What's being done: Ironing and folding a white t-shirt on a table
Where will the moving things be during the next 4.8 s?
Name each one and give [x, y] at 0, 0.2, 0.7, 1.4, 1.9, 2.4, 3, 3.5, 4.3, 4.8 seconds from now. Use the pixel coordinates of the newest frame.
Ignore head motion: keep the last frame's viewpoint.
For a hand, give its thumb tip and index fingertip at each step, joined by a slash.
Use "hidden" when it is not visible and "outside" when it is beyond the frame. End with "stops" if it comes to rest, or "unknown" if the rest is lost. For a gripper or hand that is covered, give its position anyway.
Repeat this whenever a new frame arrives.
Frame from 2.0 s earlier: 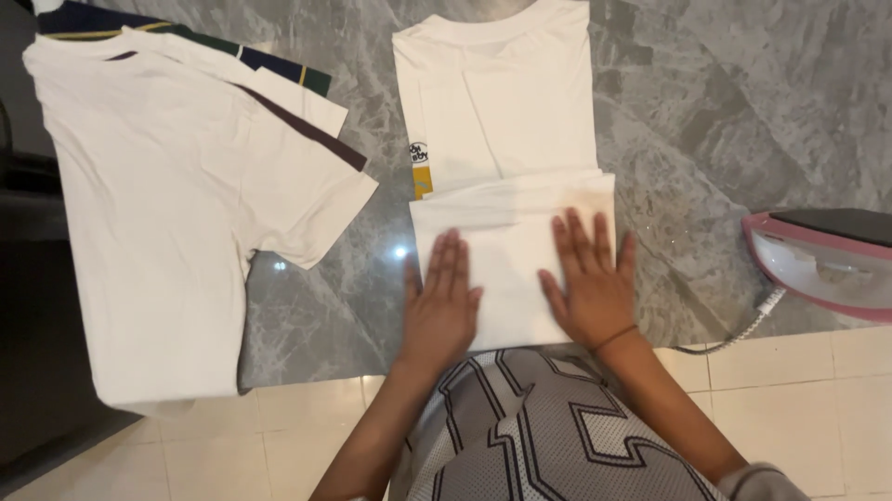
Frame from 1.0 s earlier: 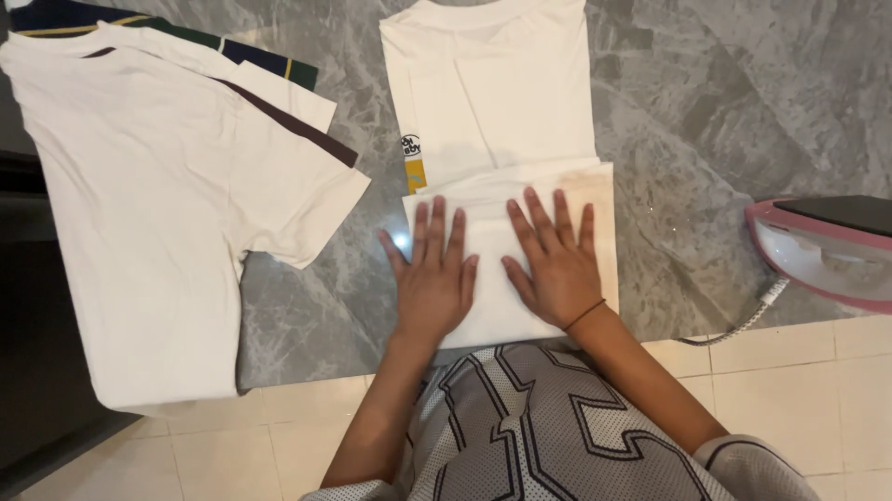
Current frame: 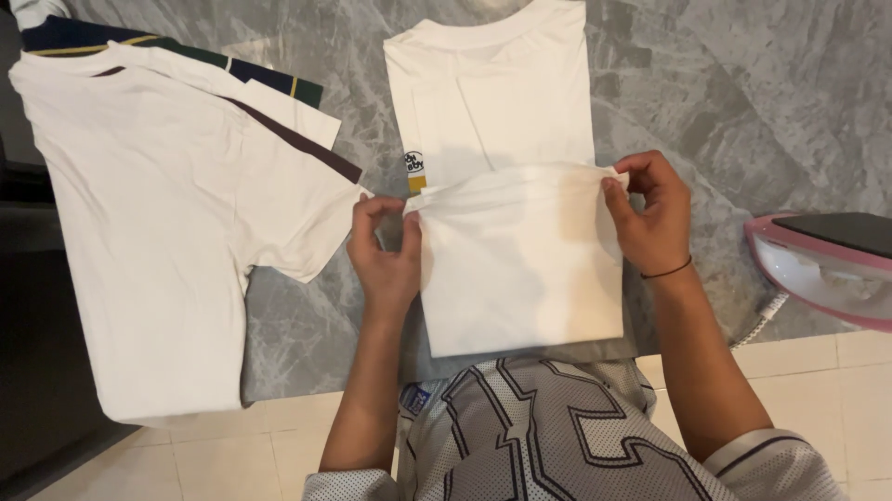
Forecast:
white t-shirt with yellow print: [505, 181] [506, 178] [497, 172] [493, 175] [498, 176] [502, 185] [511, 283] [503, 242] [492, 230] [487, 220]
left hand: [415, 214]/[397, 207] [417, 199]/[401, 177] [449, 217]/[412, 174] [488, 310]/[475, 260] [463, 353]/[459, 292] [432, 344]/[431, 334] [377, 422]/[388, 404] [391, 184]/[395, 177] [412, 301]/[398, 284] [481, 276]/[466, 230]
right hand: [606, 182]/[614, 170] [600, 173]/[612, 154] [523, 236]/[542, 175] [519, 293]/[527, 237] [552, 322]/[551, 265] [613, 322]/[600, 309] [716, 358]/[693, 352] [597, 159]/[591, 146] [589, 279]/[588, 277] [517, 262]/[544, 207]

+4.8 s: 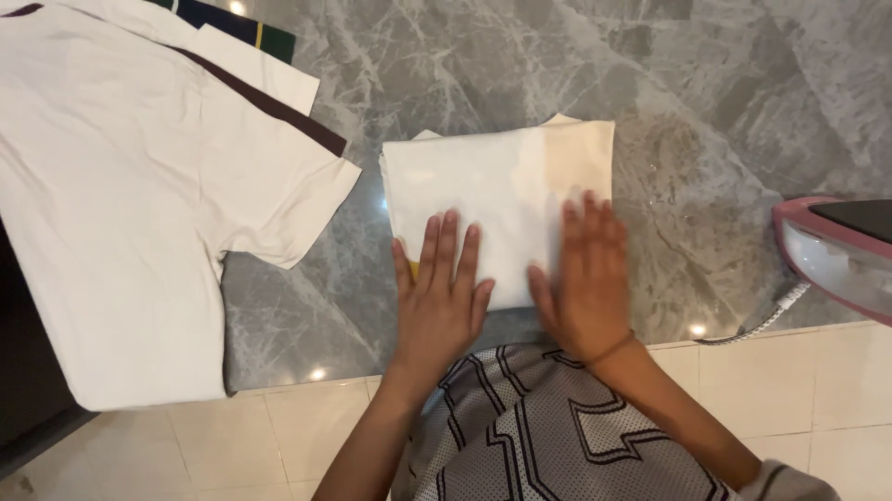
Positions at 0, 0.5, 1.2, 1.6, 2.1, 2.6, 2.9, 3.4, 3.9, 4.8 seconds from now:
white t-shirt with yellow print: [502, 216] [504, 215] [502, 211] [502, 216] [497, 214] [499, 228] [501, 222] [547, 218] [508, 295] [509, 224]
left hand: [493, 279]/[477, 227] [489, 269]/[471, 219] [477, 248]/[462, 193] [443, 236]/[405, 193] [443, 216]/[399, 169] [458, 225]/[417, 176] [435, 217]/[382, 200] [514, 292]/[502, 262] [405, 218]/[407, 195] [414, 207]/[392, 173]
right hand: [532, 263]/[567, 205] [497, 282]/[494, 227] [477, 285]/[470, 226] [572, 240]/[604, 178] [569, 182]/[594, 117] [547, 209]/[552, 150] [521, 239]/[534, 178] [472, 283]/[492, 240] [522, 270]/[497, 263] [615, 201]/[626, 171]

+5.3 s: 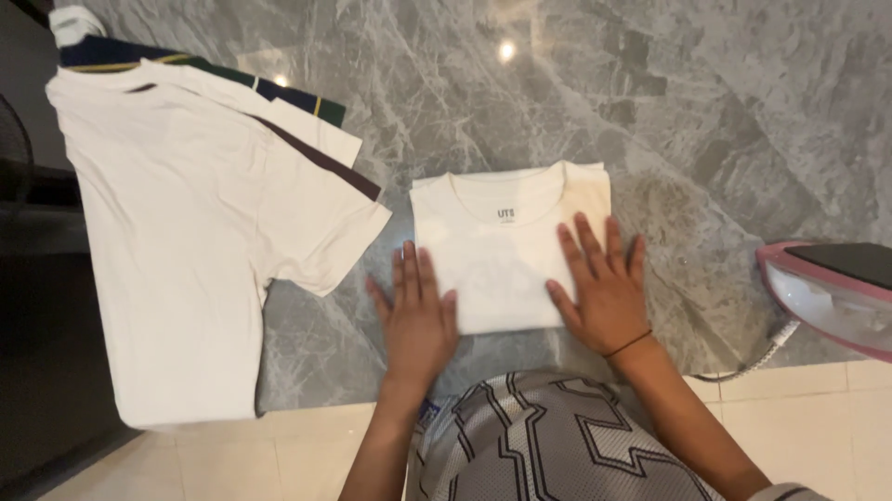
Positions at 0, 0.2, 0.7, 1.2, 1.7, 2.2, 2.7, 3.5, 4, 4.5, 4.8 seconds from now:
white t-shirt with yellow print: [511, 250] [511, 255] [514, 240] [528, 235] [615, 85] outside outside outside outside stops
plain white t-shirt: [178, 239] [178, 239] [178, 239] [178, 239] [178, 239] [178, 239] [178, 239] [178, 239] [178, 239] [178, 239] [130, 231]
left hand: [454, 293]/[423, 251] [457, 293]/[431, 248] [445, 264]/[412, 242] [453, 241]/[439, 228] [536, 80]/[519, 37] outside outside [666, 32]/[655, 29] [494, 236]/[489, 235] [395, 259]/[394, 254] [242, 301]/[210, 298]
right hand: [547, 282]/[558, 228] [562, 278]/[583, 221] [584, 250]/[617, 216] [602, 228]/[615, 223] [729, 51]/[752, 35] outside outside outside [539, 224]/[548, 224] [419, 235]/[424, 232] [287, 249]/[267, 221]

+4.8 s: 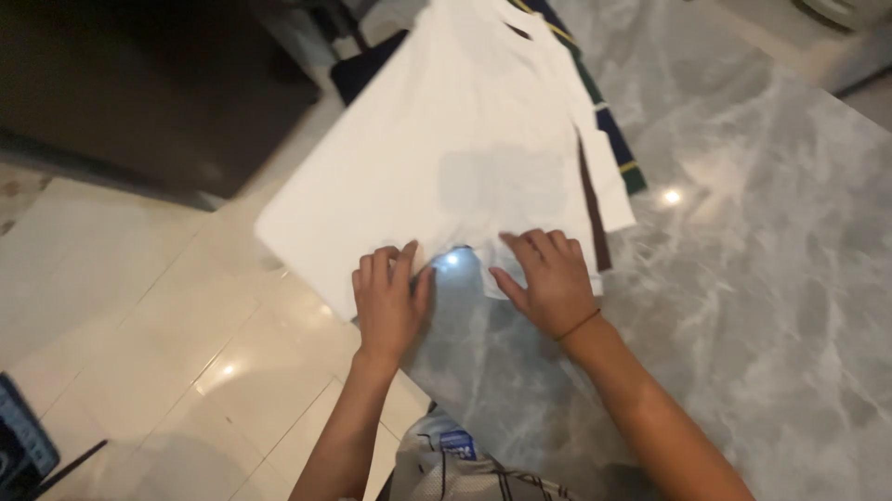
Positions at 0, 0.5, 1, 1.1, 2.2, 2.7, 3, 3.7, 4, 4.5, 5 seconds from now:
plain white t-shirt: [439, 167] [415, 151] [411, 151] [412, 151] [533, 253] [618, 341] [629, 361] [647, 369] [662, 366] [652, 337] [661, 308]
left hand: [427, 270]/[415, 247] [381, 239]/[385, 239] [379, 254]/[369, 228] [371, 269]/[356, 238] [699, 479]/[701, 449] [739, 458]/[753, 457] [720, 196]/[734, 153] [726, 195]/[731, 185] [742, 183]/[751, 163] [767, 227]/[768, 182] [781, 199]/[787, 152]
right hand: [495, 270]/[503, 238] [482, 209]/[467, 198] [459, 213]/[459, 194] [475, 205]/[475, 191] [807, 293]/[813, 308] [801, 500]/[839, 447] [802, 331]/[841, 320] outside/[855, 354] outside [821, 298]/[868, 280] [830, 261]/[879, 244]

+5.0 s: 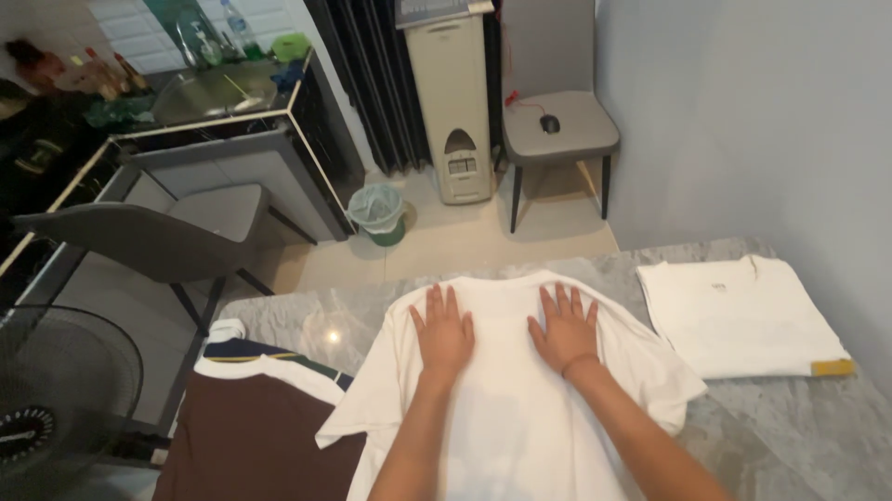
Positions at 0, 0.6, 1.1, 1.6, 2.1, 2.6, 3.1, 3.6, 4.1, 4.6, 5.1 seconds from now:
plain white t-shirt: [505, 424] [502, 397] [496, 451] [498, 482] [517, 500] outside [521, 450] [497, 439] [488, 416] [498, 403] [497, 404]
left hand: [469, 314]/[451, 290] [475, 322]/[453, 295] [441, 469]/[446, 446] outside outside outside outside [628, 329]/[633, 324] [639, 289]/[635, 280] [632, 265]/[635, 243] [601, 292]/[580, 262]
right hand: [529, 318]/[541, 289] [524, 318]/[536, 284] [611, 463]/[637, 430] outside outside outside [712, 447]/[717, 452] [649, 380]/[663, 382] [682, 351]/[714, 335] [711, 345]/[753, 321] [733, 301]/[765, 299]

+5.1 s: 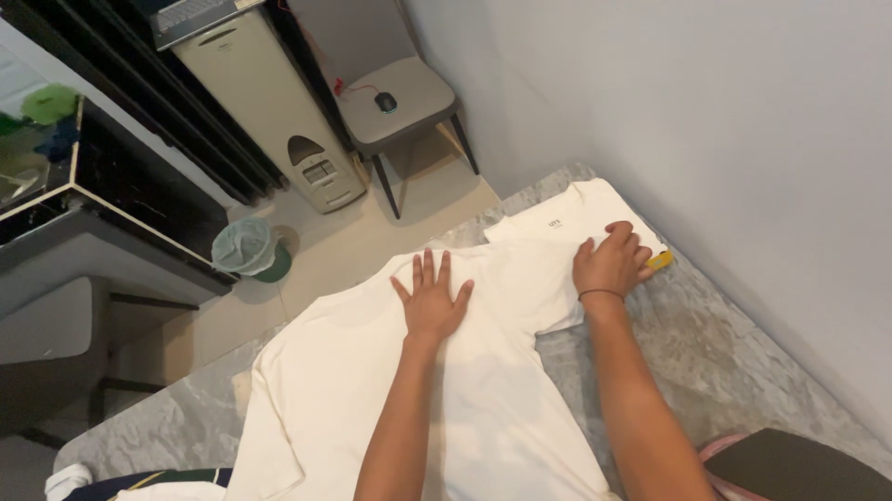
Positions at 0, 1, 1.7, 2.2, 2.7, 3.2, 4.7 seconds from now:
plain white t-shirt: [411, 424] [411, 436] [465, 431] [452, 400] [438, 395] [443, 394] [426, 444]
left hand: [471, 280]/[448, 256] [429, 301]/[420, 271] [289, 474]/[275, 465] [191, 450]/[201, 450] [245, 460]/[225, 442] [273, 424]/[246, 408] [348, 394]/[343, 364]
right hand: [589, 244]/[611, 235] [477, 297]/[482, 259] [307, 420]/[300, 409] [279, 406]/[270, 394] [276, 419]/[268, 386] [303, 386]/[295, 355] [408, 368]/[401, 331]

